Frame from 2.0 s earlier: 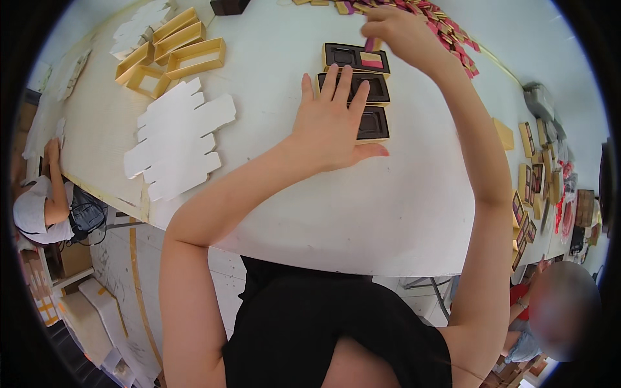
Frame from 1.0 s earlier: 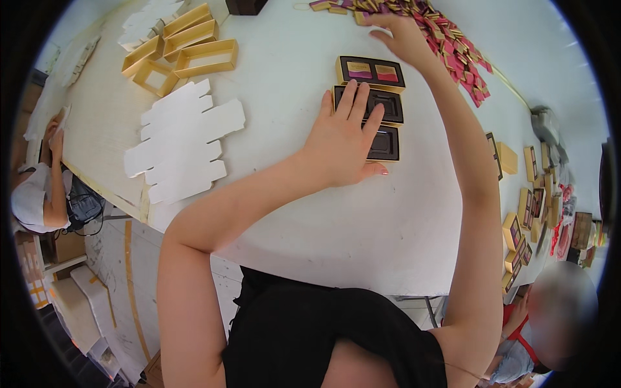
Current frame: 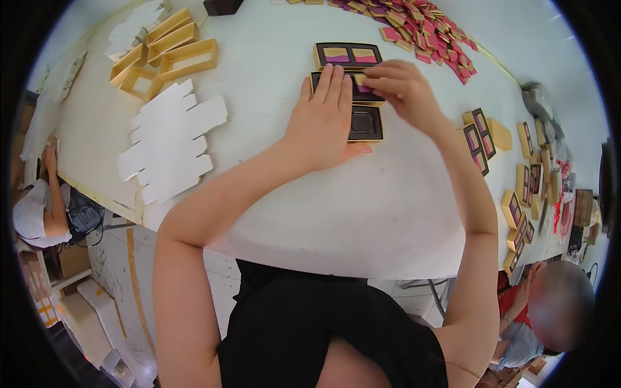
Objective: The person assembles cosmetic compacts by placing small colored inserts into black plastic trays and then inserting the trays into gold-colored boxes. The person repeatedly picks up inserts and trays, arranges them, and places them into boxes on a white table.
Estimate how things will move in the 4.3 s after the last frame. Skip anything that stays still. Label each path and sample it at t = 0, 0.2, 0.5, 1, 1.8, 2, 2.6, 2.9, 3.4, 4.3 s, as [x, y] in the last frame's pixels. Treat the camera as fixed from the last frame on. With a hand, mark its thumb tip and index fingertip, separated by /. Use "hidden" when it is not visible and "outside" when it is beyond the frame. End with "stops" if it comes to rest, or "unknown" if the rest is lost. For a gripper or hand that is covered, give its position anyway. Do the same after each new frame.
pink and gold insert: hidden hidden [388, 35] [346, 79] [333, 87] [338, 86] [338, 86] [338, 86] [338, 86] hidden
pink and gold insert: hidden hidden hidden hidden hidden [405, 46] [409, 59] [366, 119] [364, 124] hidden
left hand: [364, 148]/[348, 79] [363, 148]/[349, 82] [360, 149]/[353, 84] [335, 144]/[342, 116] [334, 141]/[346, 117] [337, 143]/[349, 119] [336, 141]/[350, 116] [339, 142]/[342, 110] [336, 144]/[337, 109] [341, 146]/[328, 106]
right hand: [375, 83]/[363, 70] [375, 104]/[361, 86] [388, 35]/[383, 25] [347, 68]/[336, 69] [349, 109]/[335, 87] [402, 53]/[399, 43] [405, 64]/[405, 57] [369, 115]/[383, 101] [373, 68]/[375, 73] [329, 106]/[339, 96]

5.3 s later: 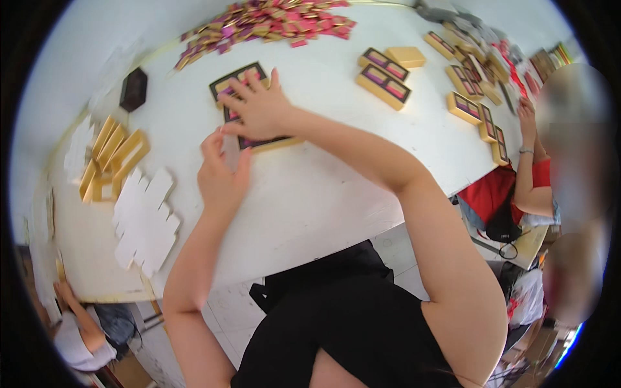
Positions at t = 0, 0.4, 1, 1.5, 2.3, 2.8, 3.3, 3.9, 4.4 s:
gold box with black tray: [239, 82] [382, 111] [378, 114] [396, 130] [448, 99] stops
gold box with black tray: [250, 109] [395, 139] [400, 139] [418, 150] [465, 122] stops
gold box with black tray: [266, 136] [403, 172] [407, 173] [419, 186] [490, 128] stops
purple and gold insert: [227, 89] [373, 113] [372, 113] [391, 126] hidden hidden hidden hidden hidden
pink and gold insert: hidden [380, 143] [372, 150] [394, 163] hidden hidden hidden hidden hidden
purple and gold insert: [252, 141] [392, 175] [387, 181] [406, 192] hidden hidden hidden hidden hidden
filled gold box: [383, 86] [383, 86] [383, 86] [392, 88] [436, 79] stops
filled gold box: [384, 65] [384, 65] [384, 65] [388, 63] [428, 61] stops
filled gold box: [406, 56] [406, 56] [400, 51] [417, 45] stops
empty gold box: [89, 179] hidden hidden hidden hidden [90, 181] [77, 174] [208, 128] [208, 128]
empty gold box: [102, 190] [102, 190] [102, 190] [102, 190] [102, 190] [102, 190] [100, 183] [265, 132] [262, 150]
empty gold box: [129, 155] [129, 155] [129, 155] [129, 155] [129, 155] [129, 155] [129, 155] [129, 155] [140, 132]
empty gold box: [113, 147] [113, 147] [113, 147] [113, 147] [113, 147] [113, 147] [113, 147] [113, 147] [121, 128]
empty gold box: [103, 139] [103, 139] [103, 139] [103, 139] [103, 139] [103, 139] [103, 139] [103, 139] [108, 126]
left hand: [245, 150]/[221, 134] [318, 99]/[309, 82] [409, 43]/[392, 45] [372, 102]/[385, 71] [246, 71]/[241, 43] [98, 196]/[86, 174] [81, 180]/[72, 157] [151, 121]/[141, 108] [127, 151]/[117, 150]
right hand: [227, 131]/[226, 94] [373, 157]/[372, 121] [366, 162]/[365, 125] [385, 180]/[385, 140] [413, 147]/[408, 122] [290, 171]/[265, 149] [262, 144]/[235, 125] [273, 157]/[260, 136] [295, 136]/[265, 142]

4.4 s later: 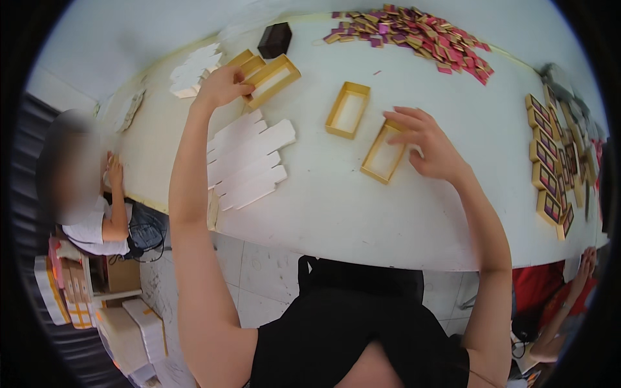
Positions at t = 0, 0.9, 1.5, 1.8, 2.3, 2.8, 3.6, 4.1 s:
empty gold box: [347, 109] [452, 113] [464, 117] stops
empty gold box: [385, 150] [464, 144] stops
empty gold box: [272, 81] [412, 152] stops
empty gold box: [250, 68] [403, 122] [395, 122] stops
empty gold box: [239, 60] [402, 92] [408, 91] stops
stack of black plastic trays: [275, 40] [275, 40] [371, 30] [431, 72] [407, 51] [431, 94] stops
single black plastic tray: hidden hidden hidden hidden [485, 76] [462, 115] stops
left hand: [248, 91]/[237, 86] [401, 147]/[391, 127] [344, 35]/[378, 44] [420, 44]/[427, 40] [392, 14]/[401, 21] [430, 58]/[435, 74] [434, 60]/[433, 73] [436, 61]/[436, 71]
right hand: [419, 152]/[392, 145] [448, 135]/[439, 122] [442, 105]/[459, 64] [425, 80]/[443, 46] [482, 95]/[481, 67] [464, 125]/[452, 108] [481, 128]/[469, 113] [477, 123]/[467, 111]

